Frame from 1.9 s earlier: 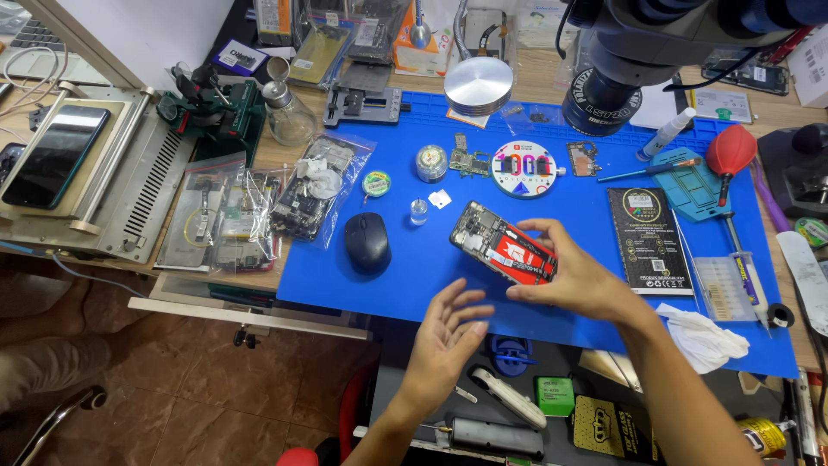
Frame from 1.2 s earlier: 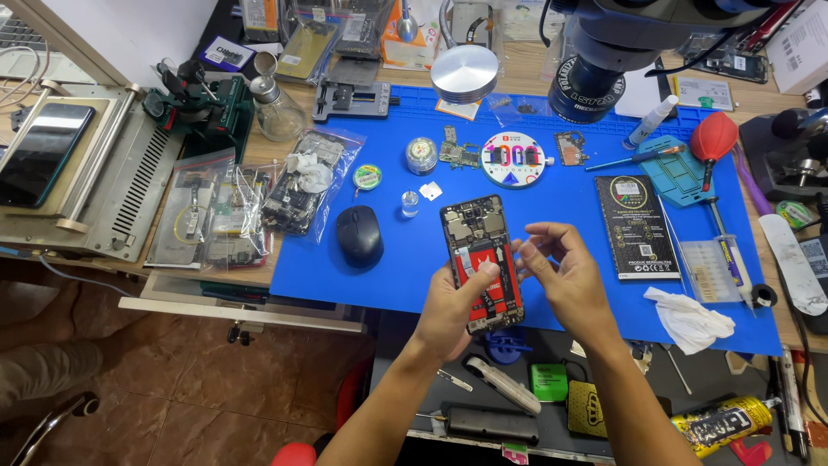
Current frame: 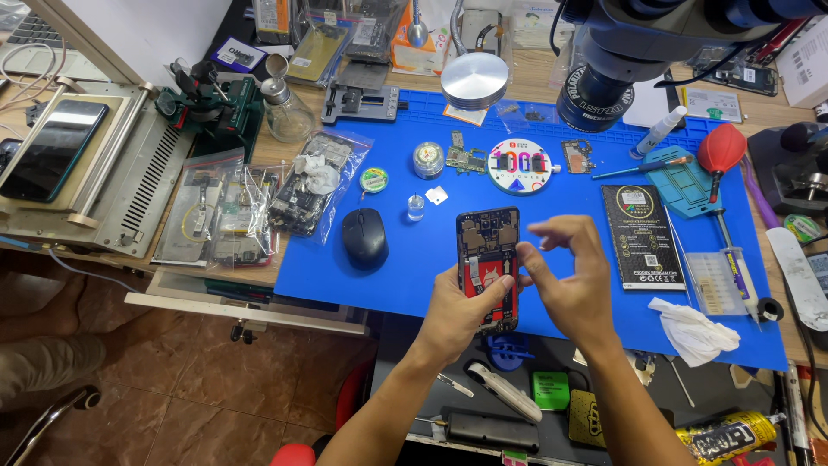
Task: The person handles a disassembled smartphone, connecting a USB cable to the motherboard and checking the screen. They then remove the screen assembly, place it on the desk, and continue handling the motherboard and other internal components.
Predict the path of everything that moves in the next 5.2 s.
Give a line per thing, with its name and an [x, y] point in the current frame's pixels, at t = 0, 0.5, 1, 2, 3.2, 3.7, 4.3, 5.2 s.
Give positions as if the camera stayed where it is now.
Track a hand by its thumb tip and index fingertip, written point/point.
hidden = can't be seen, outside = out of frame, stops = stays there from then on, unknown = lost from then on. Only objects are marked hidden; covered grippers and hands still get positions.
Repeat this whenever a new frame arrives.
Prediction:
left hand: [524, 274]/[517, 268] [505, 278]/[508, 280] [500, 271]/[505, 275] [521, 283]/[518, 276] [523, 286]/[529, 285] [517, 278]/[521, 278] [501, 281]/[509, 280] [505, 286]/[516, 285]
right hand: [521, 243]/[532, 227] [504, 250]/[493, 258] [505, 248]/[493, 257] [515, 262]/[512, 227] [524, 266]/[515, 220] [512, 255]/[510, 207] [496, 290]/[489, 259] [505, 296]/[497, 260]

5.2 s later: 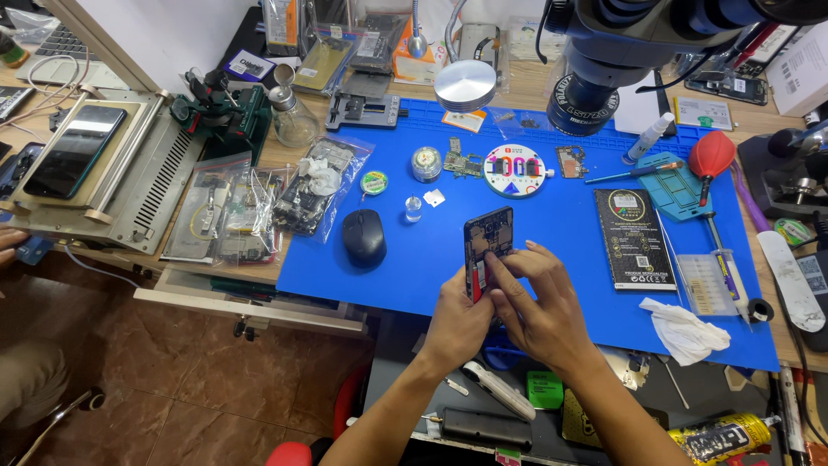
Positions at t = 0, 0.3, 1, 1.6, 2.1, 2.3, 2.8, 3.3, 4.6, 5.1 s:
opened smartphone with red battery: [488, 256] [491, 254] [486, 254] [481, 263] [483, 264] [481, 265] [481, 264] [492, 260] [724, 138] [655, 177]
left hand: [497, 282]/[507, 282] [499, 278]/[507, 277] [496, 271]/[505, 252] [500, 257]/[500, 236] [478, 246]/[479, 229] [468, 245]/[475, 231] [468, 242]/[476, 229] [490, 251]/[491, 222] [772, 183]/outside [719, 210]/[791, 97]
right hand: [495, 290]/[487, 256] [497, 282]/[491, 247] [495, 285]/[489, 249] [532, 256]/[531, 225] [499, 292]/[513, 264] [494, 296]/[510, 268] [492, 294]/[508, 265] [514, 276]/[513, 249] outside unknown

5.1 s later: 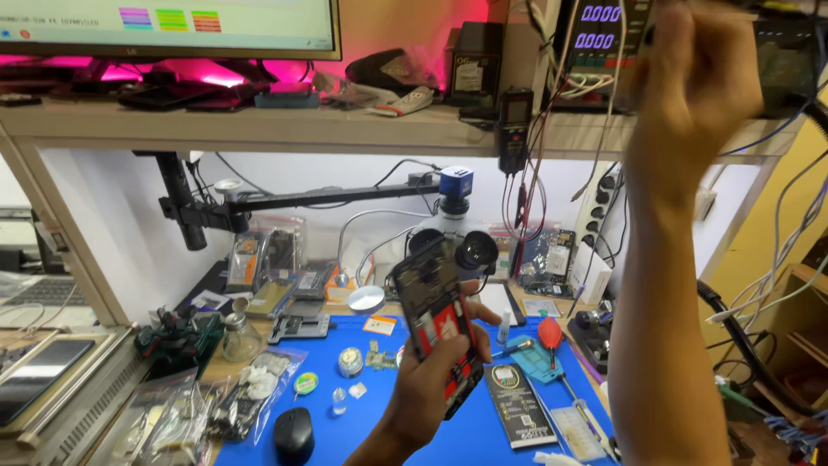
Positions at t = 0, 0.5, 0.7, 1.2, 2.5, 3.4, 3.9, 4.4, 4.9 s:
opened smartphone with red battery: [439, 326] [354, 431] [368, 437] [385, 434] [405, 400] [420, 396] stops
pale green USB cable: [611, 104] [452, 306] [460, 365] [479, 374] [460, 359] [455, 335] [458, 331] stops
left hand: [464, 337]/[476, 290] [372, 431]/[382, 390] [380, 428]/[390, 403] [394, 428]/[399, 399] [388, 410]/[390, 384] [396, 414]/[403, 396] stops
right hand: [684, 12]/[671, 41] [588, 463]/[585, 460] outside outside/[447, 461] [430, 426]/[426, 420] [435, 416]/[429, 407] stops

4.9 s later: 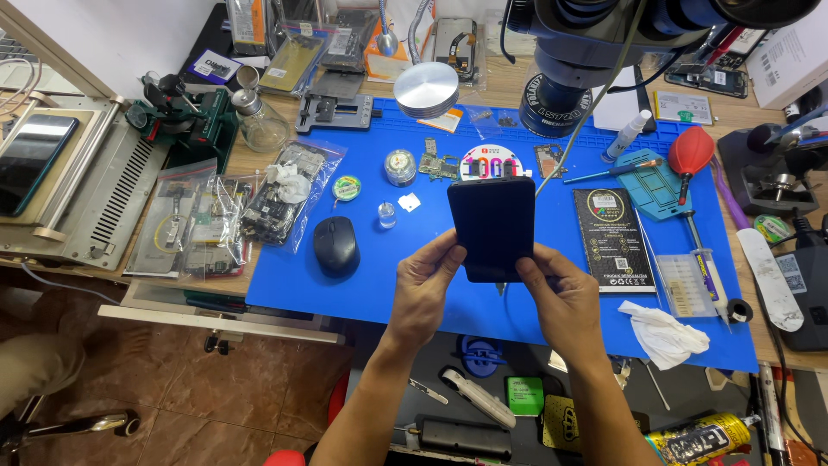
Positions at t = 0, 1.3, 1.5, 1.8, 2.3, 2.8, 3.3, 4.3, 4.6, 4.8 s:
opened smartphone with red battery: [493, 230] [488, 217] [485, 215] [480, 212] [477, 217] [426, 245] [417, 258] [427, 256] [448, 267] [452, 270]
pale green USB cable: [573, 142] [569, 141] [569, 142] [573, 145] [580, 151] [593, 178] [587, 166] [597, 178] stops
left hand: [459, 249]/[470, 223] [458, 236]/[467, 209] [455, 236]/[465, 207] [449, 237]/[461, 206] [472, 266]/[461, 207] [464, 270]/[440, 211] [446, 293]/[431, 221] [397, 272]/[453, 224] [413, 277]/[479, 245] [421, 284]/[480, 248]
right hand: [518, 259]/[512, 243] [521, 246]/[515, 227] [521, 244]/[517, 225] [517, 245]/[513, 226] [510, 246]/[504, 229] [493, 281]/[484, 255] [487, 283]/[491, 272] [528, 241]/[517, 250] [541, 232]/[511, 292] [516, 228]/[499, 291]

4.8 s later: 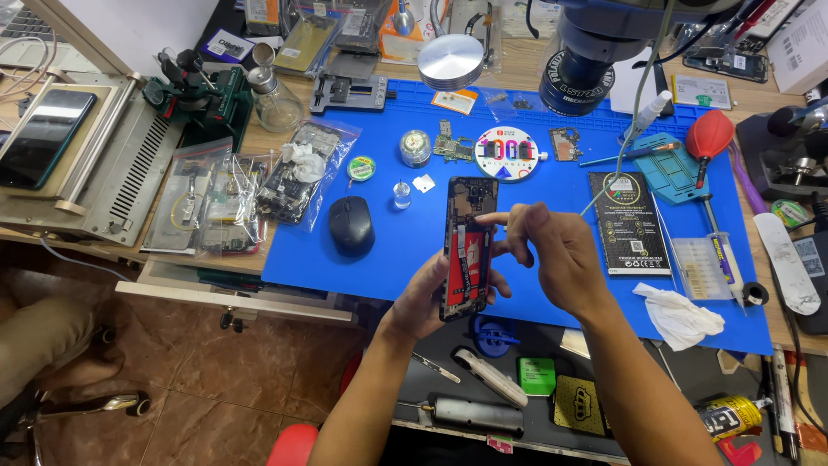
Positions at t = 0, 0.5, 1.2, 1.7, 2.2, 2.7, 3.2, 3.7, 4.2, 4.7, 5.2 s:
opened smartphone with red battery: [468, 247] [476, 247] [487, 250] [490, 252] [458, 230] [458, 216] [459, 215] [459, 215] [457, 220] [472, 221] [480, 239]
left hand: [438, 259]/[496, 227] [458, 264]/[494, 226] [478, 272]/[500, 230] [482, 270]/[502, 231] [467, 248]/[470, 203] [476, 251]/[463, 190] [474, 246]/[463, 191] [471, 242]/[460, 191] [477, 235]/[444, 200] [446, 244]/[445, 213] [491, 263]/[497, 232]
right hand: [539, 200]/[518, 266] [534, 206]/[516, 269] [532, 179]/[521, 251] [533, 172]/[525, 240] [505, 247]/[509, 224] [473, 281]/[504, 205] [478, 276]/[498, 217] [475, 273]/[484, 230] [477, 260]/[488, 227] [504, 243]/[494, 229] [517, 244]/[527, 232]

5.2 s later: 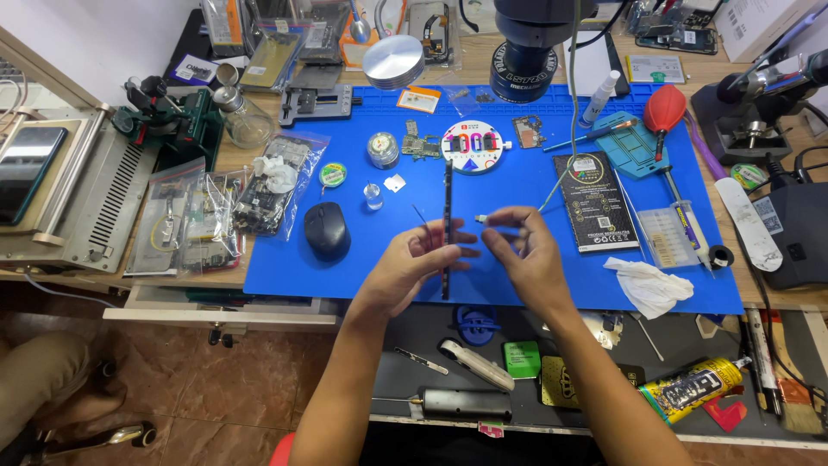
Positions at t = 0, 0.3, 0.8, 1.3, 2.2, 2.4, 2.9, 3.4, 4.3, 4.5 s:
opened smartphone with red battery: [448, 230] [448, 247] [446, 246] [447, 247] [427, 224] [426, 213] [423, 209] [430, 210] [452, 223] [455, 224]
left hand: [458, 252]/[465, 223] [417, 267]/[483, 252] [417, 267]/[481, 251] [421, 266]/[479, 252] [392, 227]/[467, 219] [400, 220]/[455, 207] [433, 222]/[441, 201] [456, 231]/[434, 198] [481, 259]/[448, 208] [481, 259]/[449, 210]
right hand: [483, 231]/[493, 219] [571, 210]/[530, 246] [501, 249]/[499, 266] [516, 224]/[507, 260] [488, 196]/[487, 191] [467, 237]/[469, 231] [452, 270]/[446, 264] [464, 266]/[453, 250] [470, 230]/[468, 204] [476, 232]/[474, 196]

